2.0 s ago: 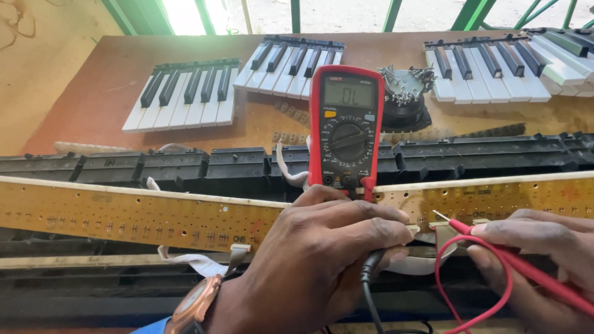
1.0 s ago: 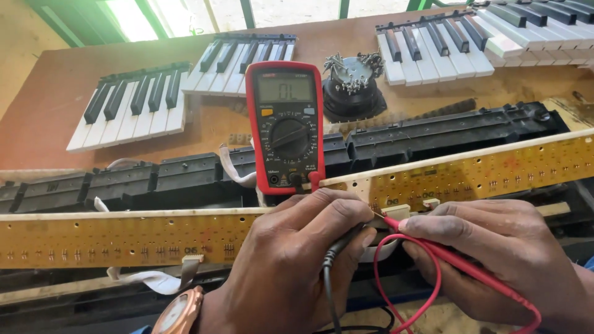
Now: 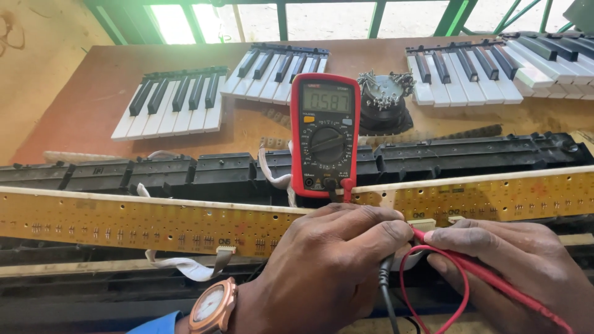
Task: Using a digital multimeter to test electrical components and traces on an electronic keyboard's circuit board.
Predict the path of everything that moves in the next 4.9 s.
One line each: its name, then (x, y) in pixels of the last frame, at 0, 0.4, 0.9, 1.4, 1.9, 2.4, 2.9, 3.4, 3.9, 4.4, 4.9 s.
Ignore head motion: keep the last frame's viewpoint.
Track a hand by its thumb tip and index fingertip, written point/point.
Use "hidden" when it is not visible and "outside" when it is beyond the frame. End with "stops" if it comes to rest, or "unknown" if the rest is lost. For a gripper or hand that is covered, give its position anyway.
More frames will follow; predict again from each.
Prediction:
black multimeter probe: (388, 261) (387, 264) (388, 265) (386, 261) (377, 252) (381, 255) stops
left hand: (372, 250)/(410, 231) (374, 250)/(411, 236) (377, 252)/(408, 241) (364, 255)/(411, 232) (396, 250)/(411, 228) (394, 246)/(408, 227) (364, 253)/(410, 235) (391, 250)/(412, 238) (369, 255)/(410, 230) (386, 254)/(411, 227) (364, 251)/(411, 229)

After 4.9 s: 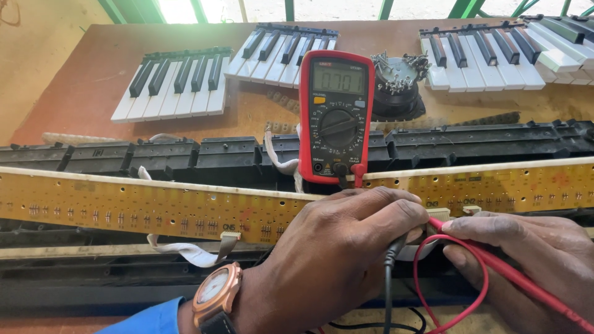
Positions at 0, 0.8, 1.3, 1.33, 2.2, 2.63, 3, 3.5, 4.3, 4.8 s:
red multimeter probe: (501, 266) (491, 280) (486, 281) (485, 281) (485, 279) (500, 268) (502, 267) (519, 250) (514, 268) (542, 272)
black multimeter probe: (397, 245) (397, 248) (397, 247) (397, 247) (398, 247) (398, 248) (398, 250) (399, 248) (399, 250) (424, 249)
left hand: (377, 241)/(428, 219) (381, 247)/(429, 220) (402, 246)/(429, 221) (401, 247)/(429, 221) (404, 247)/(431, 220) (397, 249)/(428, 219) (391, 248)/(425, 217) (393, 240)/(426, 223) (383, 249)/(435, 219) (425, 234)/(466, 227)
right hand: (450, 251)/(448, 225) (444, 269)/(433, 226) (441, 261)/(439, 238) (441, 261)/(439, 236) (446, 255)/(445, 233) (447, 252)/(447, 222) (449, 253)/(448, 217) (456, 234)/(446, 213) (453, 250)/(446, 224) (480, 252)/(495, 233)

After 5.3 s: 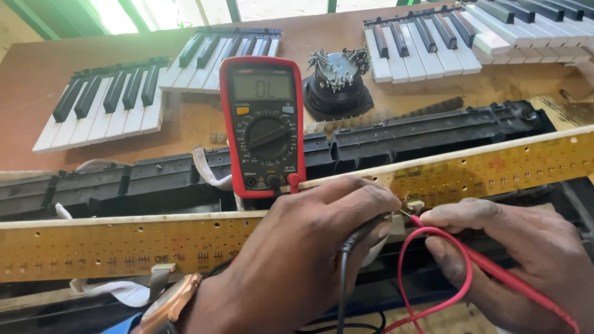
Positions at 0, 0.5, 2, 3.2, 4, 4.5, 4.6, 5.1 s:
black multimeter probe: (362, 232) (364, 243) (369, 242) (369, 244) (369, 244) (370, 246) (369, 247) (369, 255)
left hand: (389, 225)/(399, 211) (371, 234)/(397, 219) (341, 245)/(402, 222) (362, 245)/(400, 231) (384, 232)/(400, 223) (383, 235)/(399, 223) (381, 238)/(397, 229) (380, 241)/(400, 231)
right hand: (426, 242)/(424, 222) (429, 242)/(423, 213) (425, 240)/(420, 214) stops

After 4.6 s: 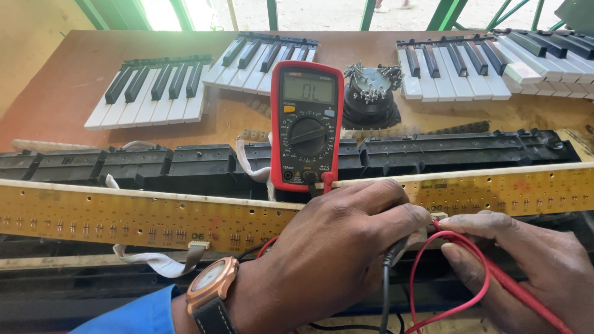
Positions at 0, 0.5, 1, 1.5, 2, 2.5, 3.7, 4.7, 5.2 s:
red multimeter probe: (497, 273) (497, 275) (497, 273) (497, 276) (499, 281) (516, 279) (503, 286) (501, 292) (486, 300)
left hand: (409, 240)/(426, 233) (407, 243)/(428, 237) (430, 242)/(429, 227) (431, 245)/(427, 232) (427, 244)/(425, 233) (434, 244)/(442, 219) (435, 247)/(438, 226) (437, 251)/(443, 225) (438, 256)/(443, 228)
right hand: (447, 250)/(442, 222) (446, 251)/(440, 223) (447, 256)/(443, 225) (447, 245)/(439, 226) (446, 247)/(442, 230) (460, 255)/(462, 236) (458, 265)/(455, 234) (454, 268)/(444, 242) (446, 279)/(436, 239)

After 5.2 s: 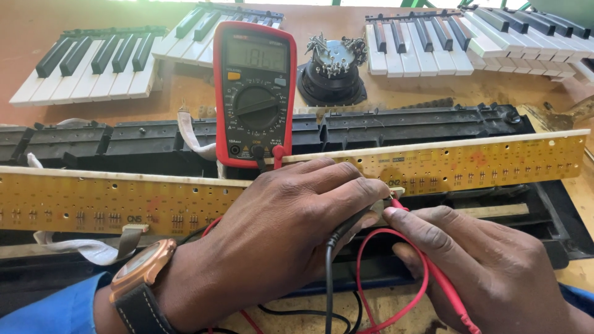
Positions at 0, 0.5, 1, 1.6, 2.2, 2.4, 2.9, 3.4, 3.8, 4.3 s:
red multimeter probe: (434, 271) (434, 272) (434, 271) (430, 268) (510, 246) (529, 221) (495, 235) (491, 237) (489, 236) (482, 243)
black multimeter probe: (349, 224) (348, 224) (349, 224) (353, 223) (351, 226) (354, 228) (357, 231) stops
left hand: (380, 227)/(390, 198) (381, 223)/(388, 199) (381, 230)/(391, 199) (385, 231)/(394, 203) (380, 224)/(396, 196) (381, 230)/(400, 195) (387, 232)/(404, 194) stops
right hand: (398, 253)/(388, 213) (393, 265)/(384, 214) (396, 266)/(384, 217) (395, 257)/(380, 213) (454, 227)/(453, 194) (474, 196)/(470, 180) (446, 216)/(436, 202) (439, 218)/(434, 204) (438, 217)/(433, 205) (436, 225)/(428, 204)

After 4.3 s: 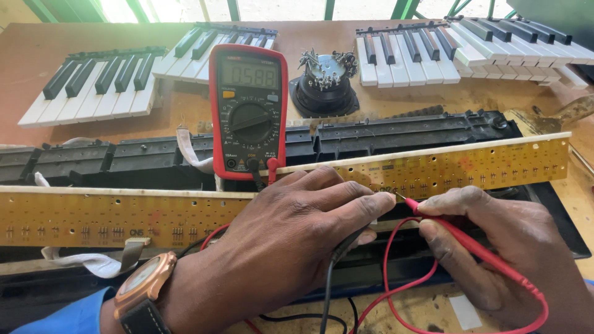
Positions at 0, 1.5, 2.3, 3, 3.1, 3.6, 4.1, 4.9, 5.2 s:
red multimeter probe: (471, 246) (477, 246) (477, 244) (473, 249) (474, 249) (482, 243) (479, 245) (477, 247) (491, 242)
black multimeter probe: (350, 239) (384, 186) (389, 191) (395, 205) (396, 204) (400, 205) (401, 205) stops
left hand: (375, 237)/(396, 200) (405, 193)/(399, 191) (405, 194)/(406, 190) (379, 207)/(417, 195) (378, 208)/(419, 197) (422, 206)/(423, 198) (418, 205)/(423, 197) (426, 210)/(431, 193) (421, 213)/(428, 199)
right hand: (427, 230)/(420, 209) (427, 225)/(430, 218) (424, 225)/(429, 213) (421, 231)/(420, 220) (420, 230)/(420, 221) (431, 224)/(432, 217) (429, 225)/(430, 219) (426, 228)/(428, 218) (437, 216)/(437, 217)

